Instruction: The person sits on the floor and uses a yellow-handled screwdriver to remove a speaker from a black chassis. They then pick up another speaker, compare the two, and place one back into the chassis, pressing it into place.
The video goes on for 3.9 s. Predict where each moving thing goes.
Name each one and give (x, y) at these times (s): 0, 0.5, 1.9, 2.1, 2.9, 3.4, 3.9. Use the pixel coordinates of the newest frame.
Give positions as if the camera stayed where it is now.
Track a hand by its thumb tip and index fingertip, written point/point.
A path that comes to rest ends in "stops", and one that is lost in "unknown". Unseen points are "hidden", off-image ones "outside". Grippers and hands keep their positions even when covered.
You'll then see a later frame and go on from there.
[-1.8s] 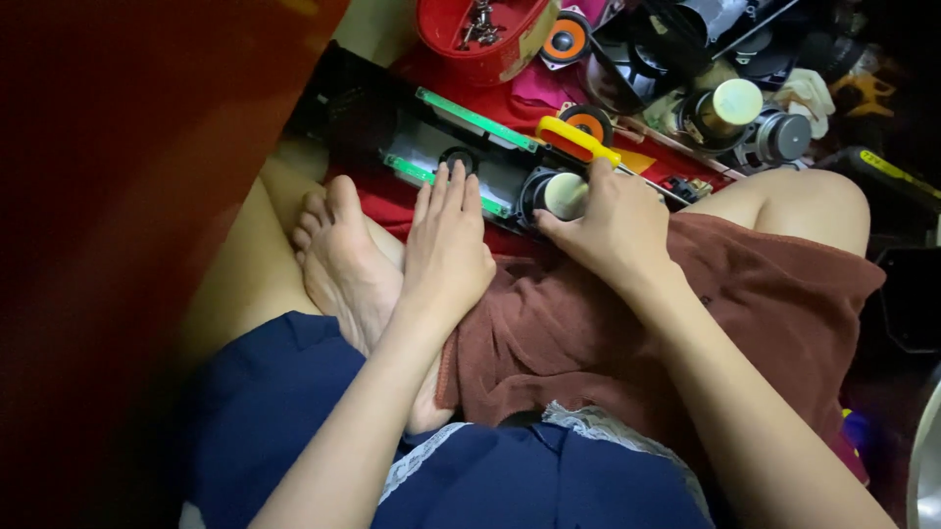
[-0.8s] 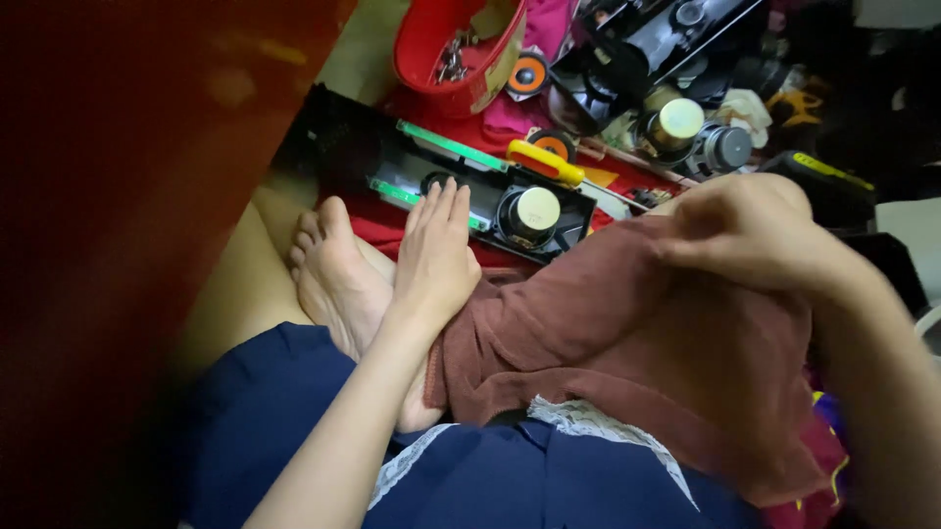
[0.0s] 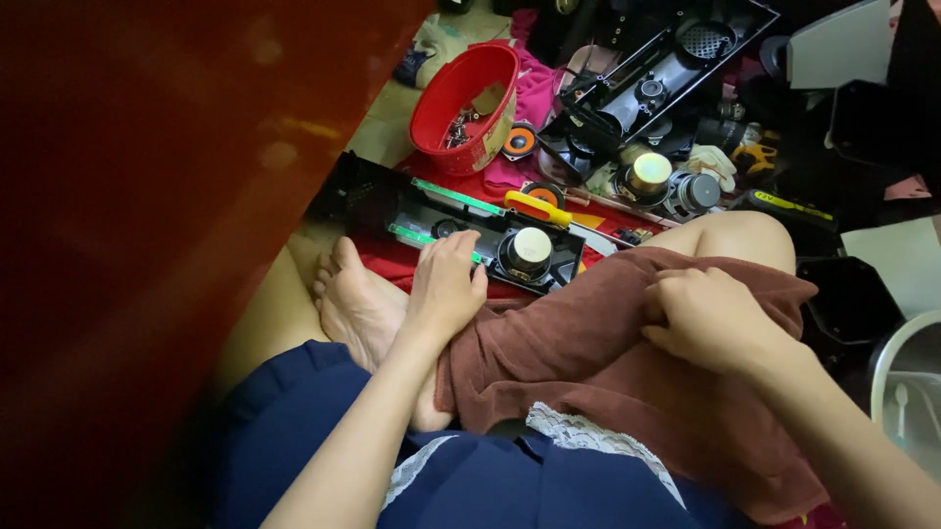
small black screw: hidden hidden (530, 270) (529, 266) (547, 268) (573, 263) (587, 262)
left hand: (478, 268)/(475, 235) (489, 259)/(476, 238) (522, 256)/(537, 296) (518, 252)/(539, 296) (514, 264)/(515, 298) (467, 289)/(488, 186) (459, 280)/(486, 197)
right hand: (656, 332)/(649, 325) (664, 312)/(652, 294) (532, 289)/(526, 272) (535, 283)/(526, 269) (548, 278)/(542, 268) (577, 268)/(572, 261) (595, 268)/(588, 263)

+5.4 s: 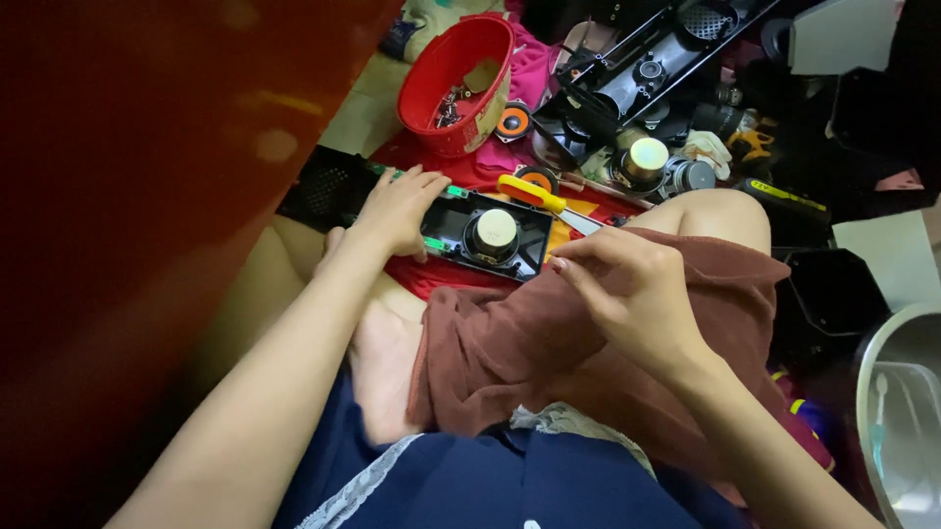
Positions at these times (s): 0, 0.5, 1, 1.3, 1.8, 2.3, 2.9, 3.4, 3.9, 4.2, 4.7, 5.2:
long black speaker chassis with green strips: (409, 213) (408, 213) (391, 213) (387, 215) (382, 216) (384, 213) stops
small black screw: (550, 256) (555, 247) (547, 223) (514, 233) hidden hidden hidden hidden hidden hidden hidden hidden
left hand: (420, 267)/(445, 181) (417, 265)/(440, 179) (408, 258)/(424, 179) (404, 256)/(419, 178) (413, 268)/(417, 178) (416, 268)/(419, 178) (420, 269)/(423, 177) stops
right hand: (560, 265)/(548, 257) (558, 257)/(553, 249) (555, 233)/(551, 223) (519, 236)/(516, 231) (502, 256)/(504, 247) (502, 254)/(517, 235) (495, 254)/(520, 232) (497, 256)/(520, 235) (497, 257)/(517, 235) (501, 261)/(514, 239) stops

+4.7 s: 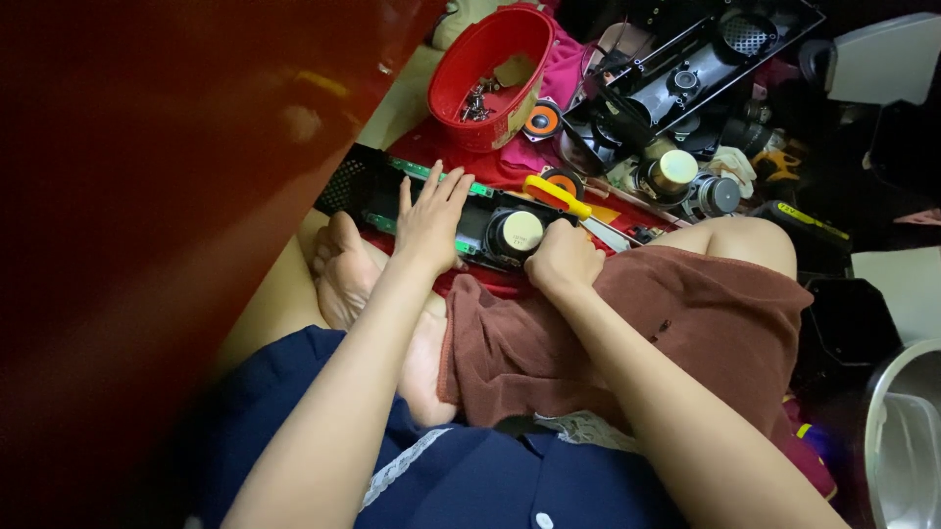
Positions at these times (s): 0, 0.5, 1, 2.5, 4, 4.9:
left hand: (456, 270)/(468, 179) (457, 271)/(468, 179) (456, 271)/(468, 177) (527, 275)/(519, 272) (527, 278)/(529, 276) (569, 222)/(583, 266)
right hand: (544, 264)/(553, 245) (548, 262)/(553, 244) (576, 241)/(569, 236) (689, 334)/(693, 335) (682, 307)/(682, 299) (589, 235)/(584, 223)

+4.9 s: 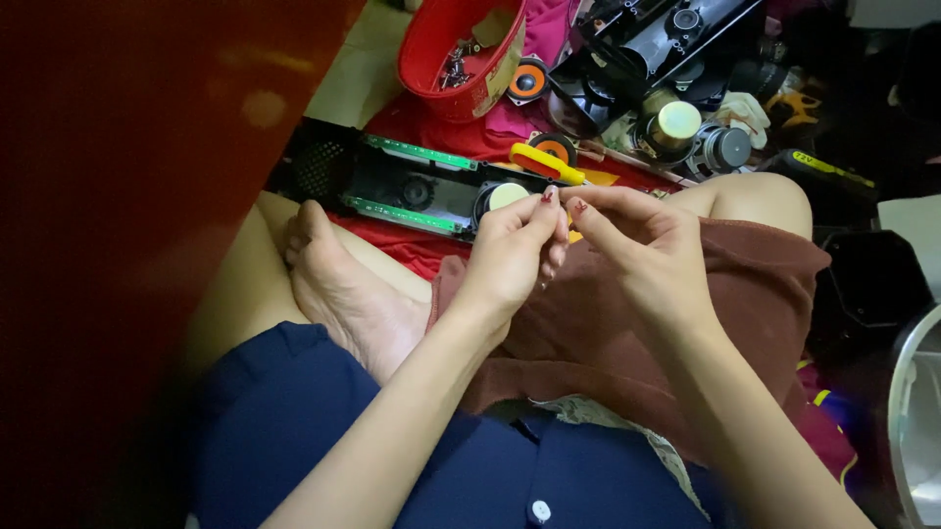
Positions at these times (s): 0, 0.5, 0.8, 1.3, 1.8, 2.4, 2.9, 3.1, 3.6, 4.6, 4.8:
small black screw: (562, 195) (565, 214) (562, 195) (534, 206) hidden hidden hidden hidden hidden (569, 174) (597, 175)
left hand: (549, 190)/(566, 237) (539, 206)/(551, 251) (504, 184)/(490, 147) (507, 220)/(498, 151) (503, 220)/(493, 165) (504, 223)/(493, 169) (503, 224)/(491, 168) (501, 222)/(492, 168) (504, 221)/(492, 167) (506, 201)/(472, 169) (534, 236)/(486, 196)
right hand: (567, 203)/(562, 190) (577, 225)/(572, 211) (571, 198)/(570, 194) (545, 199)/(544, 203) (532, 203)/(538, 201) (534, 201)/(544, 203) (536, 204)/(541, 207) (531, 208)/(534, 206) (536, 209)/(538, 208) (577, 175)/(573, 175) (606, 175)/(605, 174)

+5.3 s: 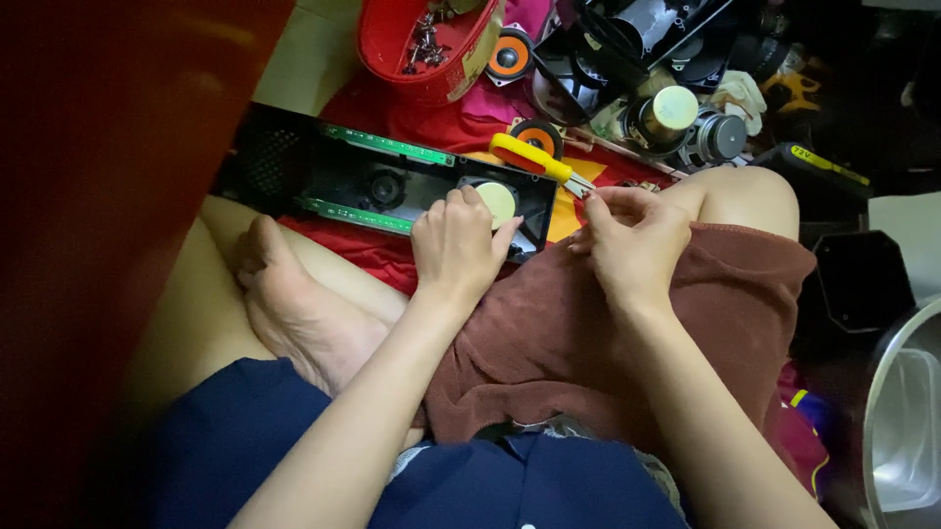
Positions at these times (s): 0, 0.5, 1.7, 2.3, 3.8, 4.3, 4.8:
left hand: (510, 227)/(465, 197) (513, 228)/(465, 195) (515, 227)/(468, 196) (513, 228)/(464, 192) (507, 233)/(496, 181) stops

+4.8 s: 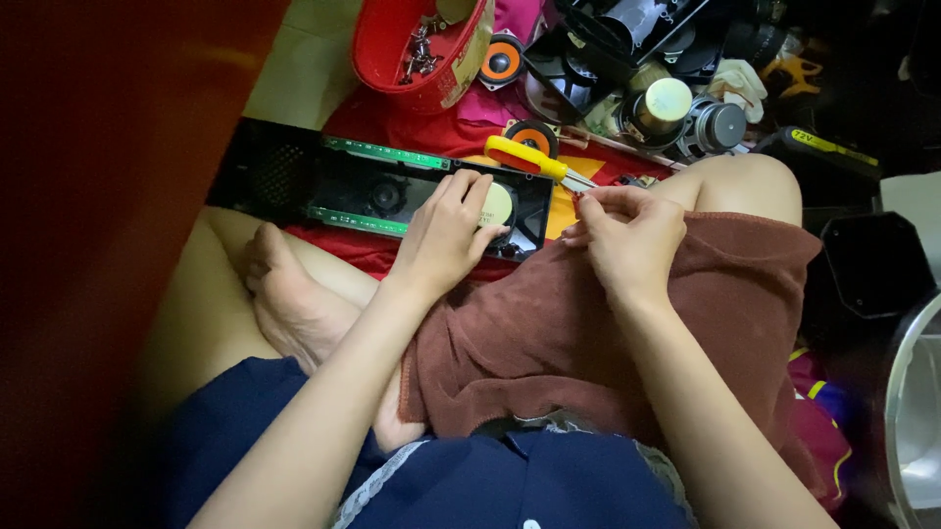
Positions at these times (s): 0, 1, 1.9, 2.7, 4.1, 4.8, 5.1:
black speaker with pale gold magnet: (493, 207) (491, 209) (493, 210) (492, 209) (467, 222) stops
small black screw: (582, 191) (576, 197) (578, 199) (577, 196) (461, 279) (468, 274) (472, 279)
left hand: (500, 231)/(490, 177) (495, 231)/(495, 181) (495, 232)/(495, 181) (494, 230)/(494, 181) (450, 256)/(486, 293) (468, 270)/(473, 267) (474, 272)/(477, 269)
right hand: (589, 197)/(590, 196) (588, 202)/(585, 198) (588, 204)/(586, 199) (587, 203)/(586, 197) (472, 290)/(464, 281) (476, 296)/(462, 270) (490, 294)/(467, 278)

